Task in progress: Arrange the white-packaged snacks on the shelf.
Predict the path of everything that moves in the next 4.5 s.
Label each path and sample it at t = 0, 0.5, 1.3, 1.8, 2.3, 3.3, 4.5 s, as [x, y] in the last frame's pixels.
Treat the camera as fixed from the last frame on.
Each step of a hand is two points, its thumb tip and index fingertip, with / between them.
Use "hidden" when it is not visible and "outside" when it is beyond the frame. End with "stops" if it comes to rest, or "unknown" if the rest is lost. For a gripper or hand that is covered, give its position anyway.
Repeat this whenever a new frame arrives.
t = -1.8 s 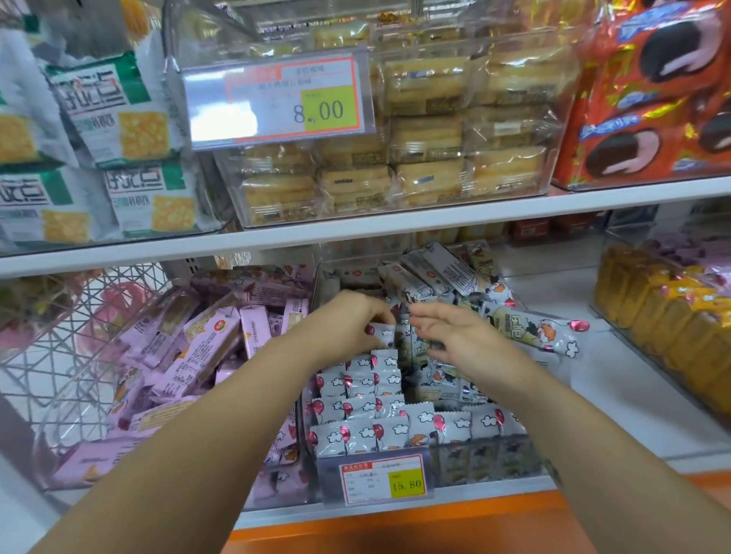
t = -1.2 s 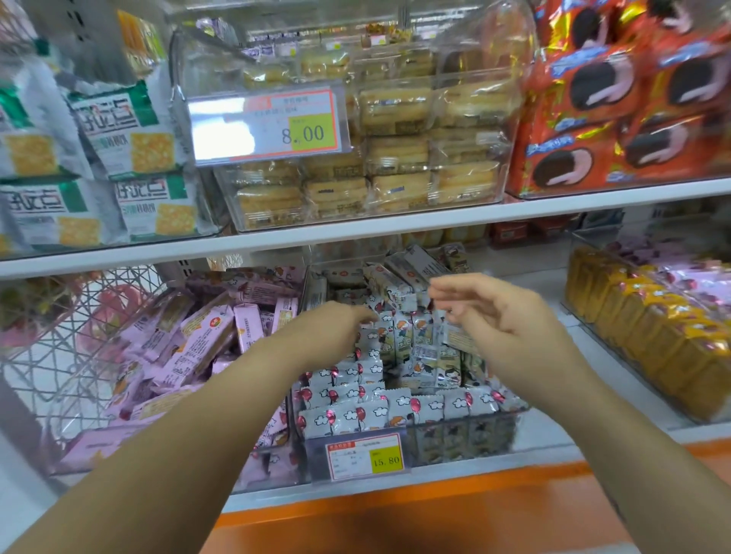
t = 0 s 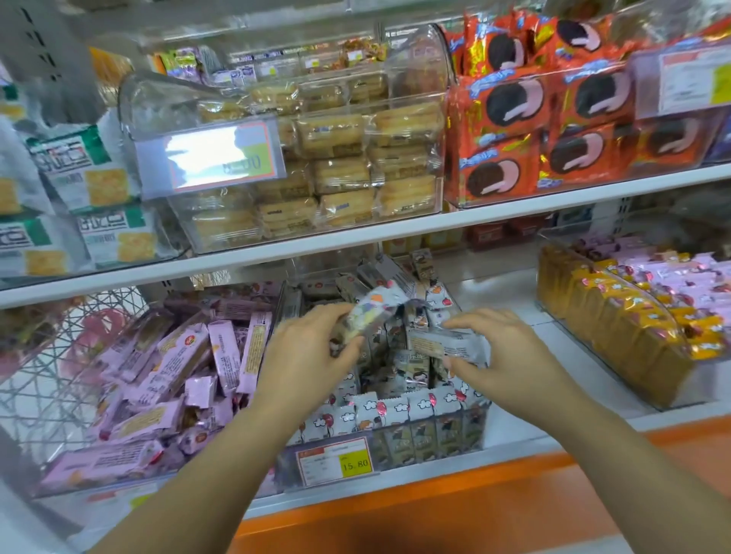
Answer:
white snack packet: [447, 345] [447, 347] [309, 370] [296, 375] [281, 380] hidden hidden
white snack packet: [371, 312] [353, 311] [325, 311] [325, 311] [325, 311] hidden hidden
white snack packet: hidden hidden hidden hidden hidden [311, 311] [281, 299]
left hand: [362, 333]/[356, 299] [329, 290]/[308, 301] [260, 336]/[268, 322] [336, 345]/[347, 329] [434, 365]/[433, 367] [316, 320]/[319, 292] [281, 304]/[281, 309]
right hand: [442, 354]/[437, 316] [441, 360]/[435, 323] [290, 384]/[298, 335] [424, 341]/[416, 313] [454, 362]/[442, 336] [435, 350]/[427, 332] [437, 348]/[427, 333]

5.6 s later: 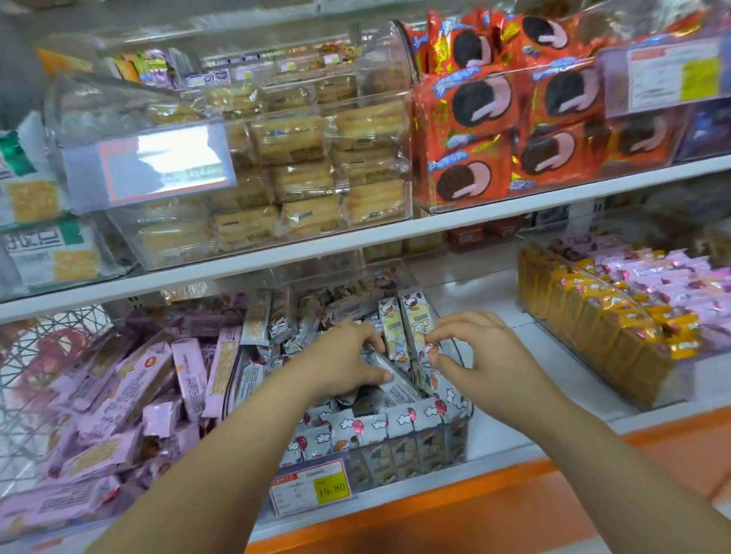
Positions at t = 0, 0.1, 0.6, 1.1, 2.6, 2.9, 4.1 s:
white snack packet: [394, 380] [391, 382] [279, 355] hidden [273, 408] [273, 408] hidden
white snack packet: [350, 374] [350, 374] [350, 374] [350, 374] [255, 344] [257, 365] hidden
left hand: [395, 374]/[384, 352] [388, 376]/[380, 359] [286, 361]/[272, 353] [323, 420]/[315, 382] [250, 353]/[230, 365] [267, 360]/[250, 364] [344, 286]/[334, 287]
right hand: [428, 348]/[419, 333] [430, 347]/[418, 332] [415, 355]/[405, 343] [419, 360]/[410, 347] [419, 353]/[410, 342] [421, 355]/[409, 341] [429, 350]/[426, 325]

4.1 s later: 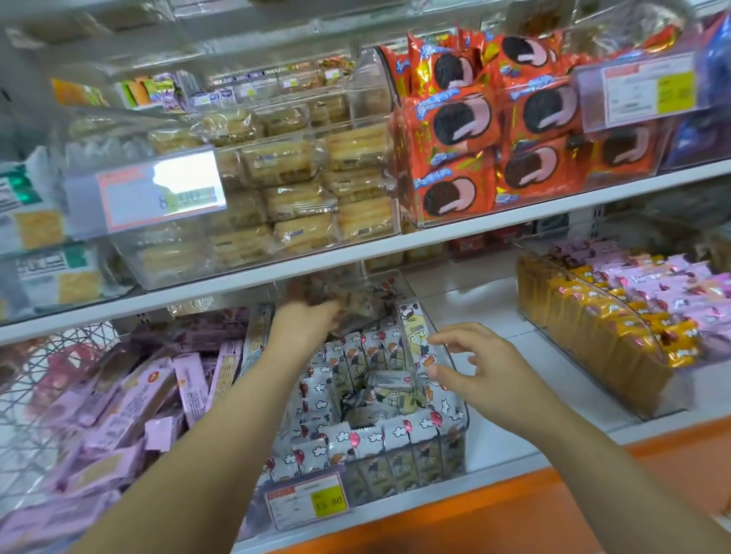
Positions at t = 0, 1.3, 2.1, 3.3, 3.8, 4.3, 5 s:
white snack packet: [416, 332] [383, 324] hidden hidden hidden hidden hidden
white snack packet: hidden hidden hidden [367, 411] [369, 343] [282, 332] [286, 368]
left hand: [340, 299]/[331, 301] [381, 312]/[368, 310] [314, 315]/[317, 290] [264, 388]/[284, 376] [281, 384]/[296, 367] [265, 344]/[259, 302] [287, 364]/[276, 325]
right hand: [424, 363]/[421, 337] [427, 357]/[423, 334] [425, 363]/[419, 341] [385, 400]/[368, 403] [387, 329]/[380, 325] [365, 329]/[360, 317] [362, 385]/[372, 374]

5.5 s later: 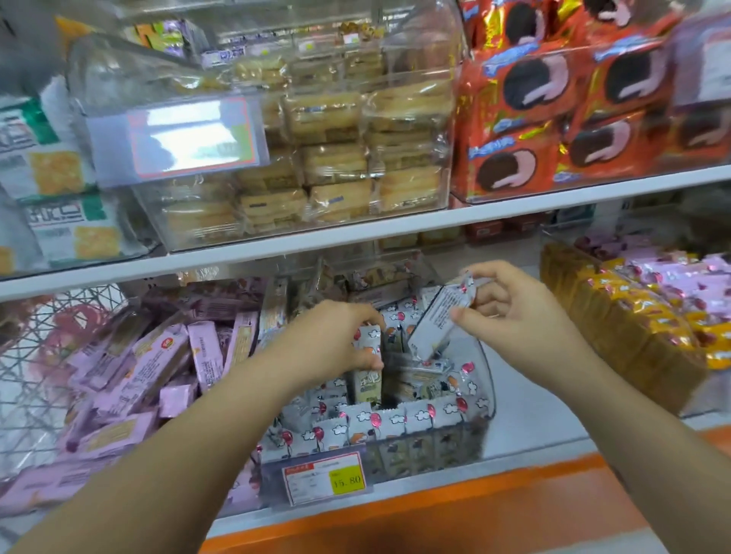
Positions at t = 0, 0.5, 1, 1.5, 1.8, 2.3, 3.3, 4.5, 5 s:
white snack packet: [368, 363] [363, 379] [346, 338] [280, 414] [246, 416] [258, 410] [284, 384] [359, 398] [359, 398]
white snack packet: [442, 318] [413, 339] [405, 338] [317, 405] [274, 399] [285, 393] [312, 370] [384, 395] [384, 395]
white snack packet: hidden hidden hidden hidden hidden hidden [405, 370] [392, 338] [355, 376]
left hand: [386, 362]/[384, 318] [378, 391]/[380, 361] [351, 320]/[361, 295] [325, 382]/[324, 331] [288, 371]/[277, 329] [296, 385]/[286, 338] [326, 352]/[309, 312] [363, 365]/[384, 371] [307, 351]/[326, 341]
right hand: [446, 304]/[455, 275] [409, 328]/[424, 297] [385, 317]/[402, 295] [311, 350]/[320, 343] [352, 422]/[352, 372] [372, 441]/[367, 390] [399, 381]/[405, 375] [372, 346]/[369, 320] [355, 332]/[355, 344]

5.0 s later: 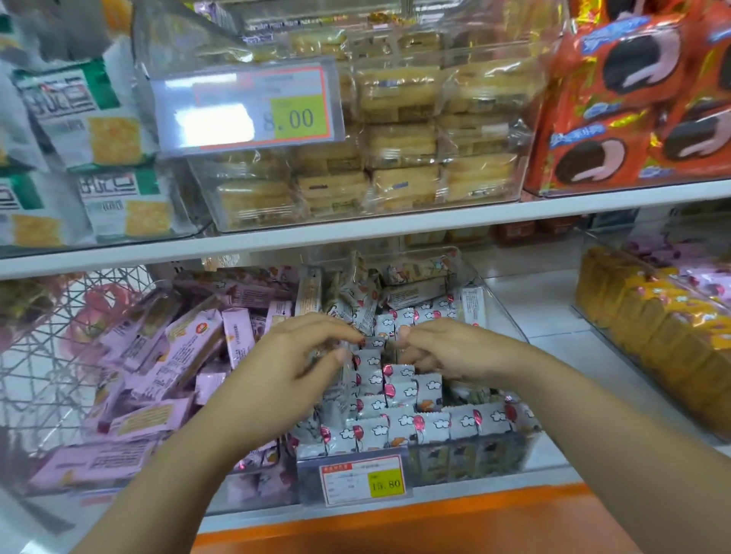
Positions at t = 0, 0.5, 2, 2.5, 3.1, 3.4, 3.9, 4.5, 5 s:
white snack packet: hidden hidden hidden [455, 385] [462, 339] [516, 333] [522, 319] [442, 307] [397, 371]
left hand: [350, 345]/[372, 335] [390, 347]/[408, 340] [393, 380]/[428, 386] [393, 382]/[427, 389] [405, 382]/[422, 389] [414, 380]/[427, 377] [420, 384]/[429, 379] [405, 392]/[429, 376] [382, 358]/[412, 353]
right hand: [394, 328]/[389, 340] [402, 304]/[393, 344] [447, 400]/[445, 395] [460, 389]/[425, 376] [476, 321]/[475, 317] [525, 332]/[526, 293] [536, 330]/[558, 321] [440, 328]/[442, 299] [383, 335]/[386, 350]

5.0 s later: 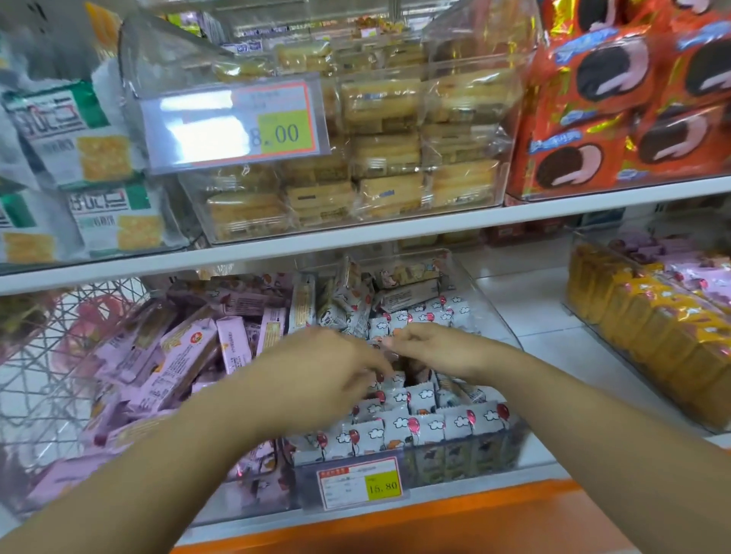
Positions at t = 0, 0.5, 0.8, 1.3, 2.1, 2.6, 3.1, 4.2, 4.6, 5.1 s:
white snack packet: hidden [302, 354] [305, 321] [407, 308] [384, 332] [391, 361] hidden hidden hidden hidden
white snack packet: hidden hidden hidden hidden hidden hidden [452, 382] [501, 342] [555, 317] [571, 341]
left hand: [376, 362]/[405, 356] [334, 367]/[305, 323] [303, 336]/[302, 315] [396, 331]/[387, 307] [337, 327]/[350, 309] [343, 325]/[359, 307] [439, 371]/[430, 374] [517, 300]/[483, 311] [469, 335]/[471, 335] [455, 395]/[471, 384]
right hand: [377, 338]/[380, 354] [398, 318]/[389, 350] [404, 317]/[392, 346] [410, 324]/[402, 310] [378, 316]/[387, 336] [419, 305]/[406, 306] [515, 339]/[498, 319] [488, 354]/[497, 311] [542, 310]/[549, 282] [556, 329]/[556, 298]

